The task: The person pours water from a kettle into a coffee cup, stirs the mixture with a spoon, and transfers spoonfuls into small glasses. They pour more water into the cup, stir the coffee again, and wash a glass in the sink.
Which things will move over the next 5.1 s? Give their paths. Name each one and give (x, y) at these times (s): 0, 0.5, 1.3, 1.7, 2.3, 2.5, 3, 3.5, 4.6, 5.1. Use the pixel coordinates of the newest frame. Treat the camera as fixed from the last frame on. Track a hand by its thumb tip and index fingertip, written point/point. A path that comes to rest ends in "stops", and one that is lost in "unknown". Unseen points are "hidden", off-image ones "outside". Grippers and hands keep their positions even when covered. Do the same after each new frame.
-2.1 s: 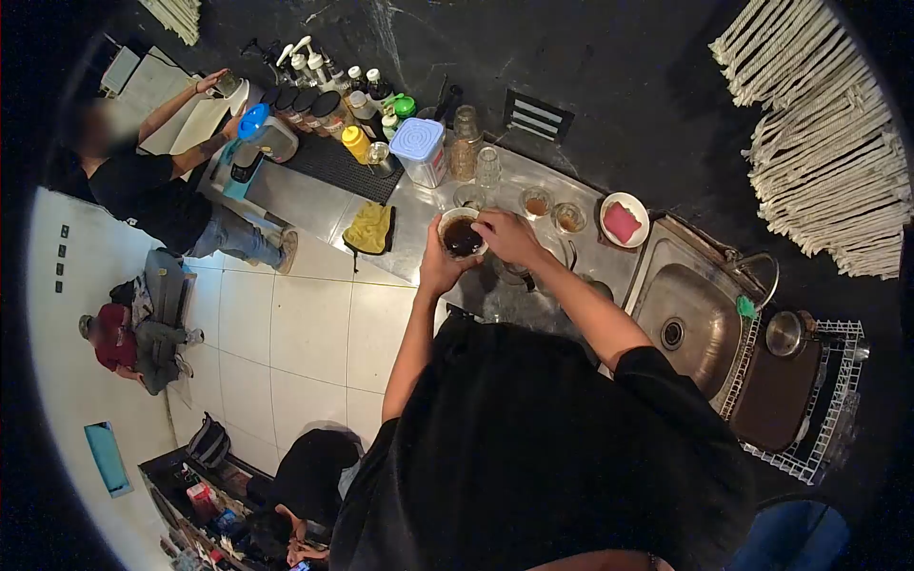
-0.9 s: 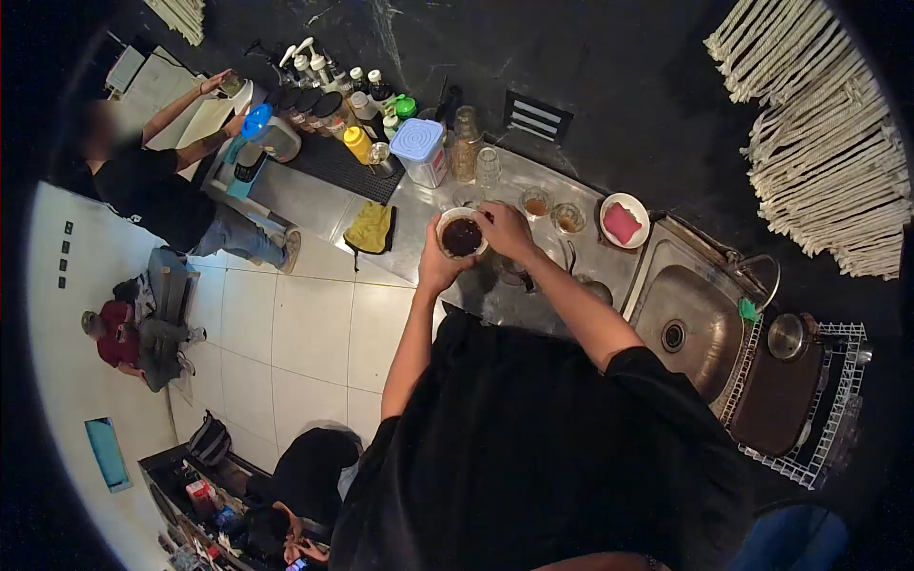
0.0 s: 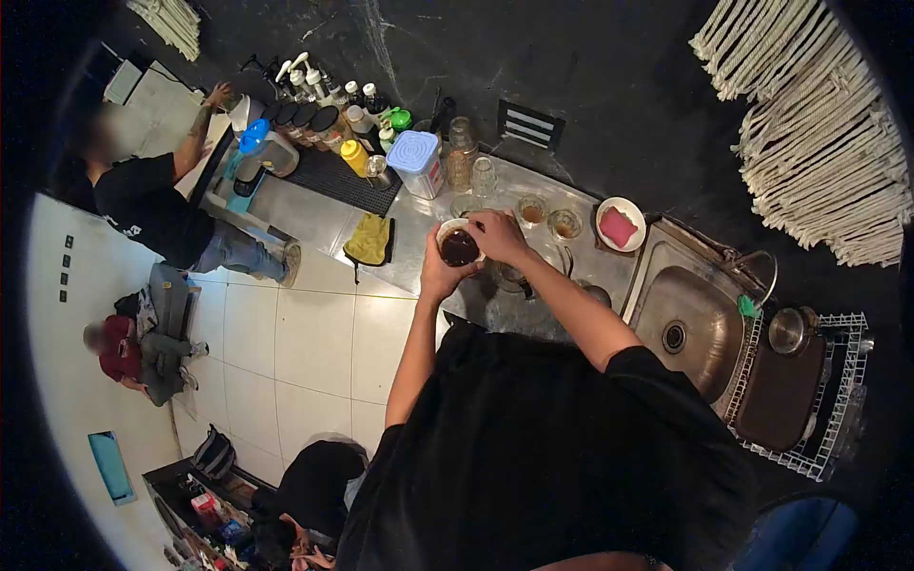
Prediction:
metal spoon: (468, 236) (467, 237) (476, 228) (474, 230) (473, 232) (473, 233) (480, 229) (483, 234) (500, 222) (556, 202)
right hand: (465, 225)/(470, 226) (469, 225)/(473, 226) (478, 218)/(484, 220) (476, 216)/(484, 217) (475, 217)/(482, 220) (474, 219)/(481, 223) (483, 218)/(492, 222) (488, 221)/(491, 231) (517, 206)/(517, 215) (569, 193)/(566, 205)

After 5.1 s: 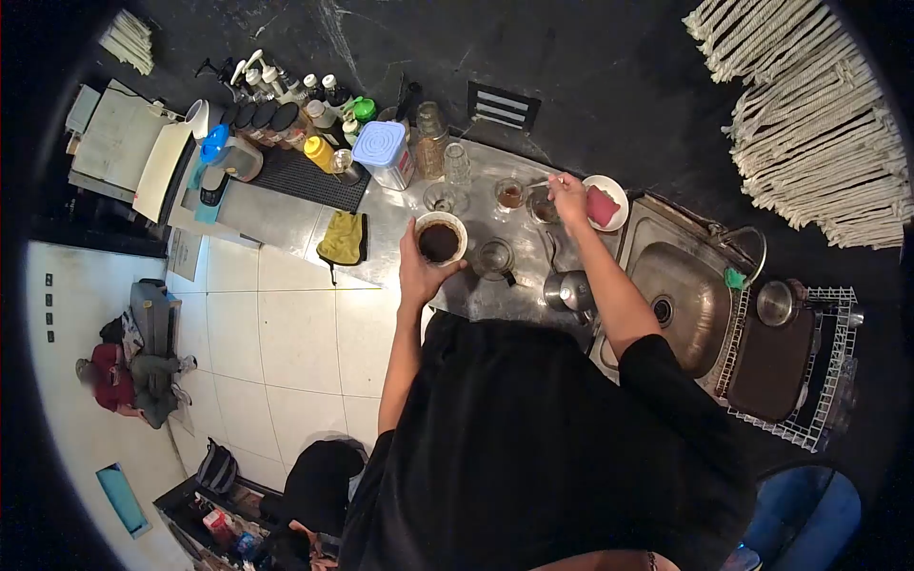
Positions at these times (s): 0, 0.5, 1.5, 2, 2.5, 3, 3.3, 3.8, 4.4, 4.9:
white coffee dripper with filter: (438, 238) (443, 240) (499, 246) stops
metal spoon: (534, 186) (533, 187) (518, 240) (521, 245) (528, 244) stops
clear glass cup: hidden hidden (438, 247) (438, 247) (434, 238) (473, 176) (491, 179) (496, 181) (507, 181) (537, 194)
left hand: (463, 265)/(411, 219) (469, 262)/(416, 220) (519, 280)/(475, 218) (440, 274)/(410, 242) (453, 248)/(421, 226) (471, 199)/(461, 152) (484, 203)/(491, 157) (486, 201)/(501, 160) (496, 201)/(511, 160) (520, 210)/(546, 179)
right hand: (547, 176)/(546, 187) (549, 184)/(551, 190) (527, 232)/(532, 240) (528, 240)/(533, 243) (542, 242)/(545, 245) (556, 238)/(555, 238) (552, 238)/(553, 238) (546, 240)/(548, 237) stops

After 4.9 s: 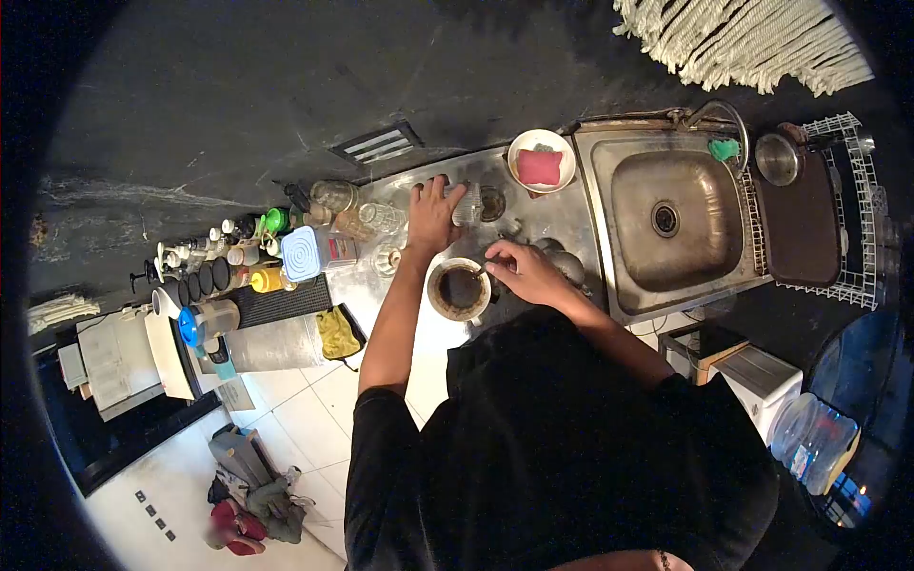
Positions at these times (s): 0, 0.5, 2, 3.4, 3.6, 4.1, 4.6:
clear glass cup: (466, 206) (473, 203) (409, 339) (651, 241) (650, 241) (648, 244) (644, 248)
left hand: (459, 229)/(464, 186) (462, 227)/(478, 186) (431, 352)/(383, 333) (435, 369)/(435, 380) (440, 371)/(436, 382) (426, 345)/(436, 353) (424, 255)/(429, 249)
right hand: (488, 267)/(491, 256) (485, 271)/(487, 263) (493, 361)/(494, 344) (645, 248)/(670, 237) (642, 246)/(670, 234) (625, 205)/(631, 189) (485, 224)/(496, 174)

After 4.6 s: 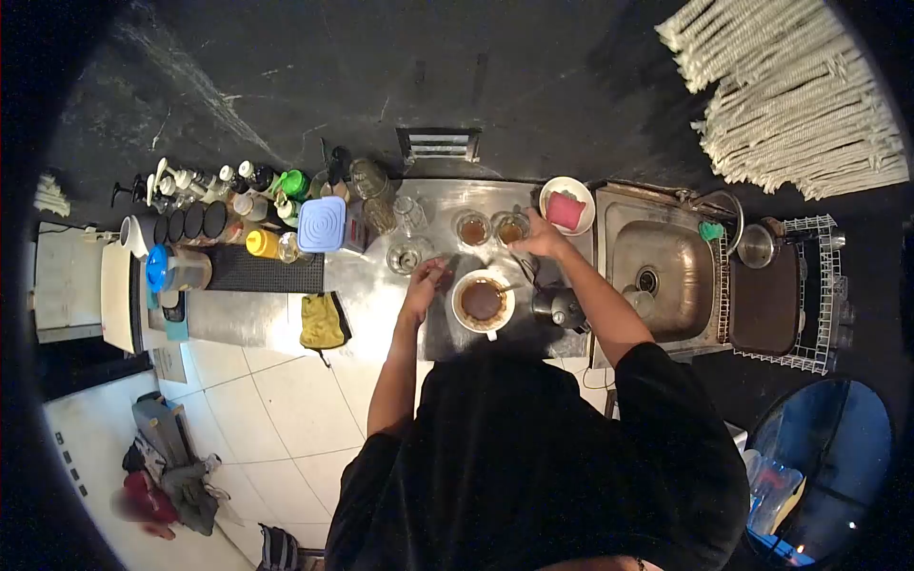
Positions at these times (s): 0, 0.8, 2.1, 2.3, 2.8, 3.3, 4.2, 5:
small tasting glass: (473, 230) (473, 230) (459, 218) (453, 198) (438, 183) stops
small tasting glass: (508, 228) (460, 186) (404, 181) stops
clear glass dripper: (408, 257) (408, 257) (408, 257) (405, 259) (404, 261) (404, 259) (470, 315) (680, 317)
left hand: (442, 263)/(444, 259) (443, 269)/(446, 267) (402, 286)/(391, 275) (403, 283)/(387, 264) (411, 282)/(391, 263) (422, 271)/(395, 252) (476, 336)/(436, 283) (458, 345)/(457, 354)
right hand: (507, 248)/(523, 207) (458, 206)/(472, 170) (457, 243)/(470, 204) (445, 219)/(467, 184) (436, 200)/(458, 169) (472, 232)/(476, 213) (455, 364)/(479, 284) (669, 315)/(692, 314)

